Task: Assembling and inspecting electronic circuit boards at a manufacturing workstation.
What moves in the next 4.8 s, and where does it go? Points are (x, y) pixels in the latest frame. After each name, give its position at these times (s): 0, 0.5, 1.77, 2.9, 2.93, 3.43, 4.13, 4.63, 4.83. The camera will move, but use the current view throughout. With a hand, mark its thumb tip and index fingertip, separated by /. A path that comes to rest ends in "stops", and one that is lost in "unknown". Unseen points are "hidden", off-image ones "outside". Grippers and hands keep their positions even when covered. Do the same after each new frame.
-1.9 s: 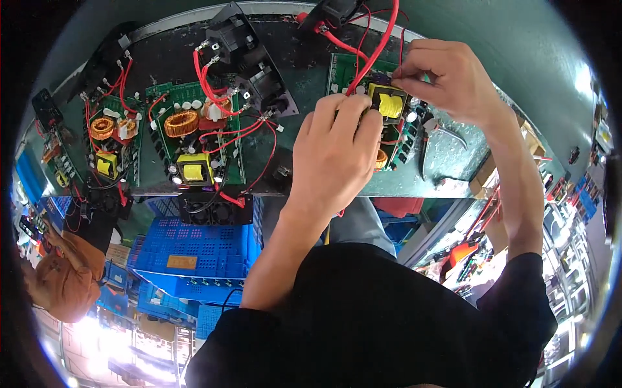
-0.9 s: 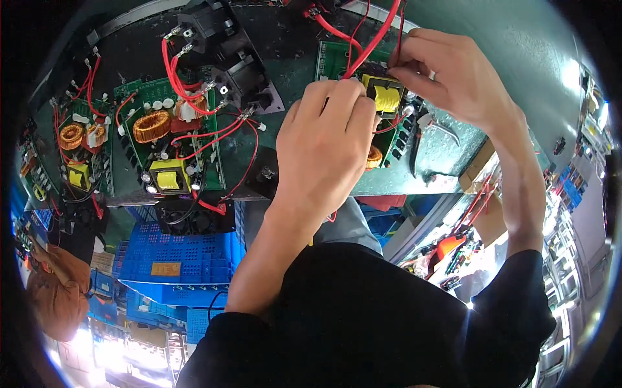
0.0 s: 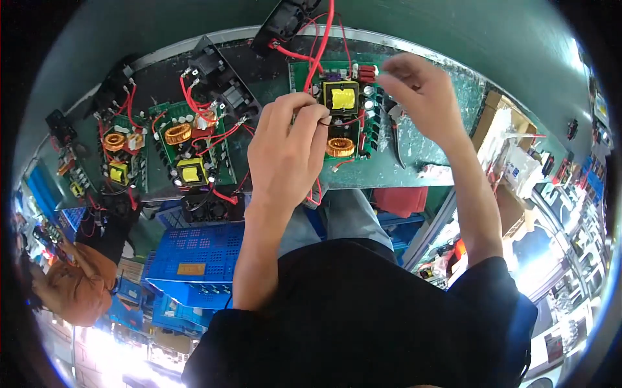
green circuit board with red wires and black panels: (334, 114) (337, 113) (342, 110) (335, 123) (335, 121) (340, 112) (349, 113) (356, 117) (356, 117)
left hand: (326, 121)/(325, 111) (338, 115)/(344, 106) (341, 116)/(345, 104) (333, 93)/(328, 88) (333, 91)/(328, 85) (335, 35)/(324, 40) (347, 54)/(338, 55) (370, 68)/(361, 60) (373, 81)/(368, 71)
right hand: (387, 77)/(391, 70) (353, 60)/(356, 56) (359, 65)/(359, 59) (353, 94)/(343, 79) (356, 85)/(344, 71) (332, 52)/(328, 54) (378, 40)/(376, 34) (382, 54)/(368, 59) (381, 64)/(371, 66)

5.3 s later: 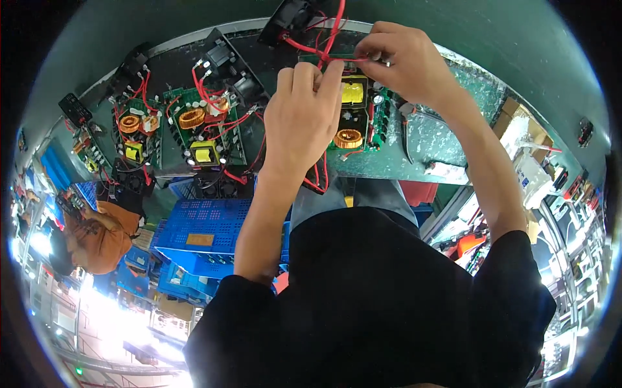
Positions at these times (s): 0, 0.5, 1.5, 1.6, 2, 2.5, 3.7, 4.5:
green circuit board with red wires and black panels: (348, 109) (349, 104) (350, 102) (347, 101) (367, 104) (342, 100) (350, 97) (348, 95)
white glue tube: (446, 171) (446, 171) (446, 171) (446, 171) (446, 171) (437, 160) (353, 28) (373, 40)
left hand: (335, 94)/(339, 65) (355, 107)/(346, 71) (358, 107)/(348, 73) (355, 107)/(345, 73) (367, 81)/(386, 53) (331, 68)/(333, 60) (366, 103)/(371, 85) (367, 103)/(369, 84)
right hand: (367, 60)/(369, 50) (373, 65)/(378, 55) (373, 62)/(375, 51) (372, 62)/(376, 53) (448, 115)/(450, 114) (434, 154)/(435, 160) (376, 51)/(363, 38) (363, 58)/(356, 50)

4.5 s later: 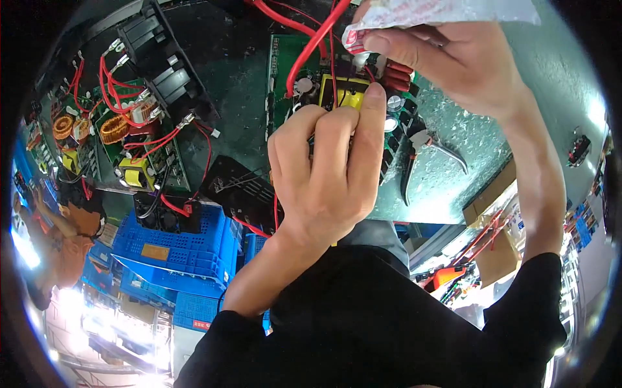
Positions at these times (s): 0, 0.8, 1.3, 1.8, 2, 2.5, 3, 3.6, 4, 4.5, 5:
white glue tube: (437, 13) (447, 47) (444, 64) (437, 60) (437, 70) (436, 73) (444, 33) (433, 30) (468, 9) (460, 47) (496, 43)
right hand: (388, 49)/(377, 32) (401, 72)/(385, 50) (379, 88)/(344, 51) (413, 68)/(383, 31) (402, 71)/(376, 30) (394, 71)/(379, 29) (398, 43)/(382, 22) (394, 21)/(376, 2) (406, 25)/(387, 16) (393, 49)/(377, 21) (424, 23)/(408, 13)

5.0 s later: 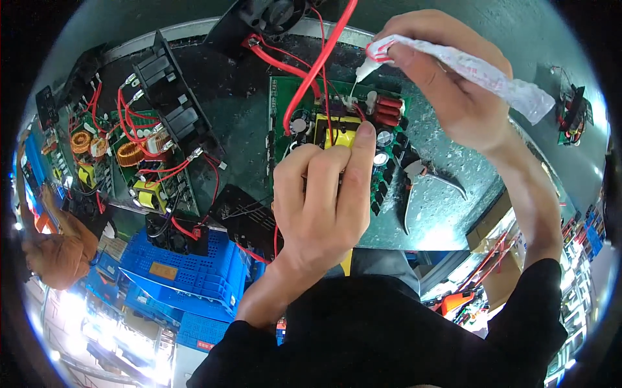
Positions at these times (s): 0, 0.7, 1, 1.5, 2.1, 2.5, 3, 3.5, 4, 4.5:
green circuit board with red wires and black panels: (335, 141) (333, 141) (333, 141) (333, 142) (340, 165) (331, 171) (331, 171) (331, 171) (331, 171) (344, 158)
white glue tube: (462, 67) (461, 77) (416, 141) (512, 33) (467, 200) (469, 218) stops
green circuit board with red wires and black panels: (573, 115) (573, 115) (573, 115) (573, 115) (573, 115) (573, 115) (550, 74) hidden (536, 140) (524, 127)
left hand: (359, 162)/(365, 131) (360, 165)/(368, 131) (354, 166)/(368, 131) (356, 161)/(369, 127) (347, 180)/(323, 141) (282, 176)/(245, 153) (222, 263)/(215, 255) (202, 277)/(202, 268) (196, 238)/(196, 225) (344, 176)/(300, 139)
right hand: (407, 56)/(391, 48) (422, 60)/(405, 44) (385, 112)/(372, 90) (478, 39)/(457, 17) (444, 188)/(454, 188) (535, 111)/(527, 118) (500, 18)/(486, 10) (575, 65)/(564, 70) (505, 158)/(494, 155) (321, 96)/(405, 70)

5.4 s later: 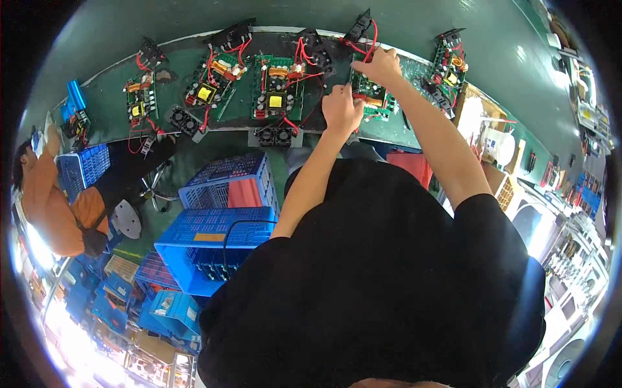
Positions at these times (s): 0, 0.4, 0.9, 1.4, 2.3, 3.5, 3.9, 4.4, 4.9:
red-handled brush: hidden hidden hidden hidden (463, 153) (405, 30) (352, 44) (350, 47) (348, 47)
left hand: (363, 100)/(351, 85) (363, 99)/(351, 83) (365, 101)/(352, 84) (362, 99)/(349, 96) (352, 96)/(342, 76) (393, 119)/(381, 98) stops
right hand: (352, 68)/(379, 53) (354, 70)/(380, 54) (354, 76)/(379, 53) (351, 82)/(380, 54) (465, 155)/(456, 154) (417, 18)/(411, 15) (344, 21)/(353, 19) (340, 21)/(347, 17) (340, 21)/(344, 16)

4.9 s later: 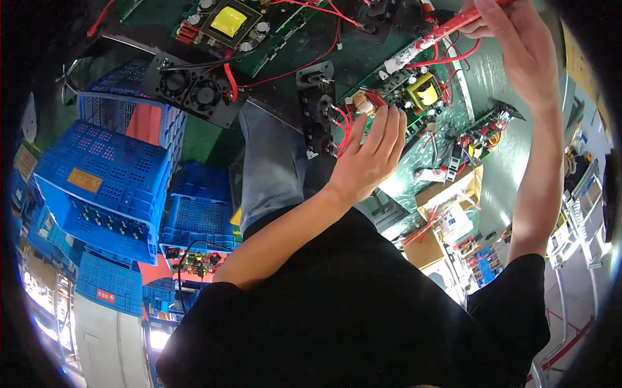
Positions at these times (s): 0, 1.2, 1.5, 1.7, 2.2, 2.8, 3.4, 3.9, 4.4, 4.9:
green circuit board with red wires and black panels: (403, 101) (407, 101) (407, 101) (408, 102) (405, 98) (401, 88) (384, 73) (385, 71) (382, 73) (378, 71)
red-handled brush: (445, 30) (449, 22) (453, 19) (455, 22) (517, 33) (431, 205) (420, 213) stops
right hand: outside outside outside outside (572, 59)/(560, 41) (424, 219)/(428, 212) (387, 117)/(382, 112) (390, 115)/(386, 110) (396, 109)/(392, 106) (400, 100)/(396, 98)

